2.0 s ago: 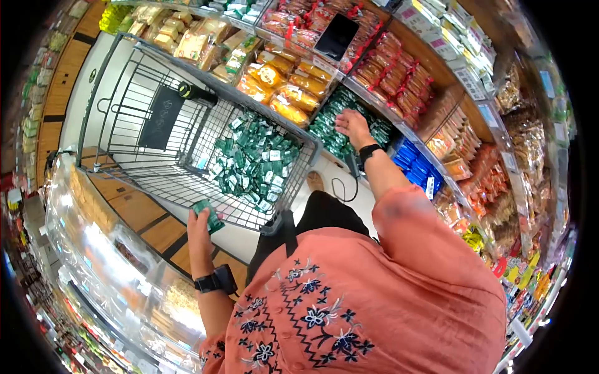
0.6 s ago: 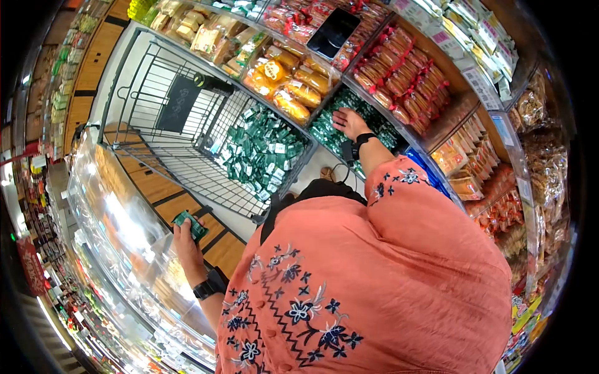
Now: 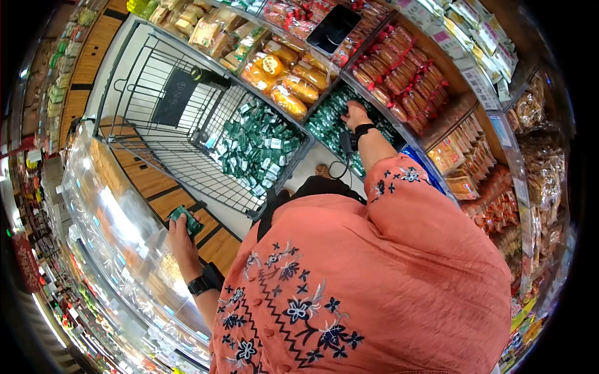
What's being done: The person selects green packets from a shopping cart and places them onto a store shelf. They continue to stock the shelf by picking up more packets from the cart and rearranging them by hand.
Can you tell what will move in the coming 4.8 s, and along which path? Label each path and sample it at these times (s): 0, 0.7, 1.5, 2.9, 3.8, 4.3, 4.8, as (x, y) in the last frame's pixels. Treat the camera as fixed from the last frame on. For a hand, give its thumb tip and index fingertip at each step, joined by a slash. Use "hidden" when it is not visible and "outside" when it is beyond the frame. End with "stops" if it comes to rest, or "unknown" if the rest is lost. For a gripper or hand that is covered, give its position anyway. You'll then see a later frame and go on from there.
small stack of green packets: (186, 221) (188, 219) (187, 222) (189, 219) (203, 212) stops
left hand: (181, 215)/(184, 212) (183, 214)/(186, 211) (183, 217)/(186, 215) (185, 214)/(188, 211) (199, 206)/(203, 204) (204, 201)/(208, 198) (205, 207)/(209, 203)
right hand: (348, 99)/(349, 101) (336, 112)/(336, 113) (330, 111)/(325, 117) (358, 99)/(354, 100) (353, 130)/(351, 134) (352, 151)/(350, 149) (357, 145)/(354, 146)

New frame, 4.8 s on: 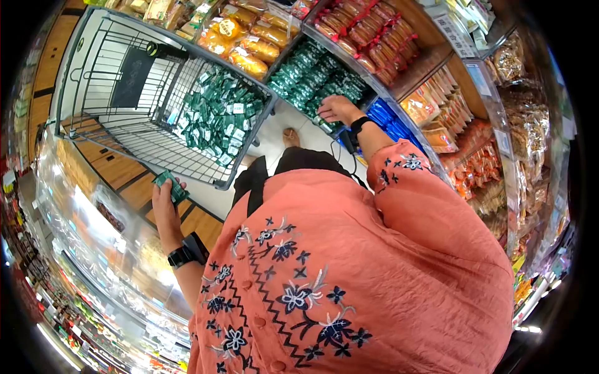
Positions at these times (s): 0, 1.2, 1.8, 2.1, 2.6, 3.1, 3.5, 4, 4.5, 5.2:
small stack of green packets: (171, 187) (176, 185) (176, 184) (177, 181) (265, 102) (334, 95) (341, 94) hidden hidden hidden
left hand: (167, 181)/(172, 177) (172, 179)/(175, 176) (172, 177)/(177, 175) (173, 174)/(177, 172) (266, 98)/(270, 95) (330, 97)/(334, 86) (335, 94)/(341, 87) (332, 95)/(338, 89) (328, 97)/(335, 89) (335, 100)/(342, 93)
right hand: (323, 101)/(321, 103) (334, 104)/(334, 105) (335, 108)/(336, 102) (332, 109)/(334, 99) (332, 113)/(335, 107) (331, 113)/(338, 107) (331, 116)/(339, 106) (329, 116)/(336, 107) stops

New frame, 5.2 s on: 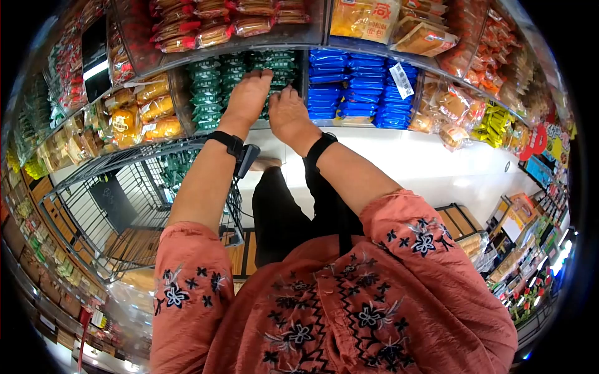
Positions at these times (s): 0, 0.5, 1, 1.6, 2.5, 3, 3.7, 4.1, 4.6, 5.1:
left hand: (266, 88)/(266, 75) (266, 88)/(265, 77) (265, 89)/(264, 73) (267, 88)/(259, 78) (272, 83)/(265, 82) (281, 81)/(268, 85) (282, 81)/(266, 85) (283, 82)/(264, 79) (277, 58)/(254, 51) (284, 62)/(266, 52)
right hand: (276, 110)/(278, 95) (277, 111)/(278, 100) (275, 112)/(277, 102) (275, 112)/(276, 99) (279, 116)/(277, 97) (275, 119)/(277, 102) (275, 121)/(276, 104) (277, 125)/(276, 102) (274, 113)/(274, 97) (275, 115)/(271, 98)

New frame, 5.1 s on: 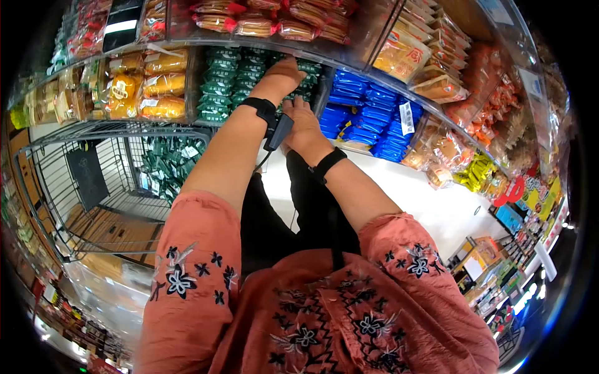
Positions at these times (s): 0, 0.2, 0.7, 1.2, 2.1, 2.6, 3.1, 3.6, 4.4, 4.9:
left hand: (306, 75)/(290, 59) (291, 72)/(270, 56) (218, 162)/(210, 147) (200, 193)/(197, 181) (160, 210)/(159, 201) (149, 211)/(150, 201) (160, 206)/(161, 198) (170, 205)/(171, 196) stops
right hand: (284, 123)/(285, 105) (286, 111)/(288, 97) (296, 71)/(304, 62) (261, 86)/(267, 84) (196, 127)/(196, 124) (259, 125)/(258, 114) (254, 117)/(256, 104) (267, 101)/(270, 88) (260, 115)/(259, 100) (274, 127)/(276, 115)

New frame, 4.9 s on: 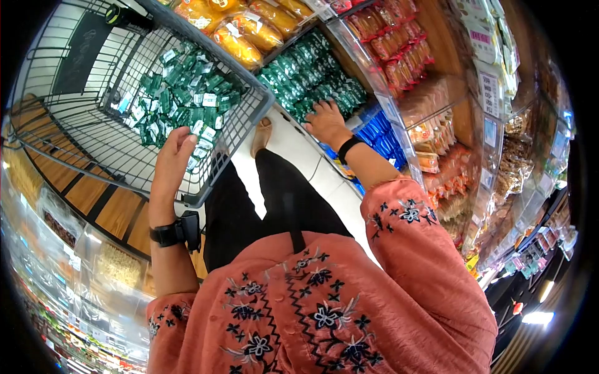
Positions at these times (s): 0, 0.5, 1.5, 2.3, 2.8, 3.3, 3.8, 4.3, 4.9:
green packet with white label: hidden hidden (166, 95) (190, 146) (204, 167) (224, 161) (243, 132) (243, 118) (257, 103)
left hand: (193, 137)/(189, 131) (149, 88)/(145, 88) (173, 101)/(160, 100) (173, 150)/(197, 143) (200, 179)/(210, 161) (203, 171)/(198, 155) (174, 121)/(177, 117) (196, 133)/(191, 129) (194, 122)/(186, 119)
right hand: (306, 125)/(310, 117) (255, 89)/(248, 86) (206, 115)/(206, 115) (200, 129)/(199, 132) (215, 145)/(212, 143) (239, 163)/(230, 145) (246, 129)/(242, 126) (248, 116)/(243, 109) (268, 102)/(258, 98)

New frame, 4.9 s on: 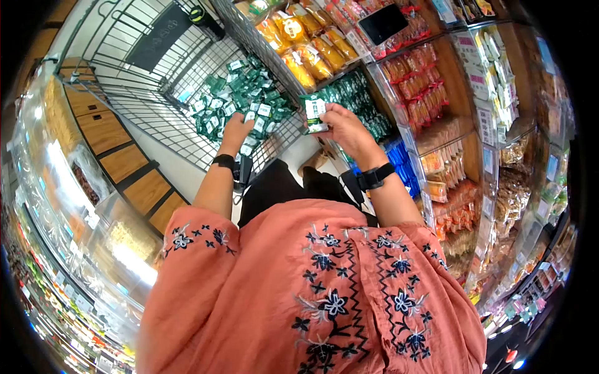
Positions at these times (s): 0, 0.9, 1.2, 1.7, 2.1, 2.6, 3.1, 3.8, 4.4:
green packet with white label: (314, 113) (318, 100) (310, 103) (302, 101) (299, 96) hidden hidden hidden hidden
green packet with white label: (248, 118) (283, 97) (286, 101) (279, 96) (277, 89) (295, 95) (314, 111) (313, 117) (306, 112)
green packet with white label: hidden hidden hidden hidden hidden hidden hidden (252, 133) (259, 103)
left hand: (253, 122)/(244, 120) (271, 113)/(268, 97) (275, 117)/(273, 105) (267, 111)/(265, 101) (265, 102)/(265, 96) (287, 108)/(283, 102) (251, 135)/(247, 131) (253, 131)/(248, 128) (255, 104)/(259, 93)
right hand: (322, 113)/(315, 110) (326, 107)/(320, 94) (317, 109)/(312, 95) (312, 104)/(304, 95) (309, 102)/(302, 92) (302, 97)/(300, 93) (320, 110)/(314, 108) (319, 114)/(314, 110) (312, 110)/(304, 105)

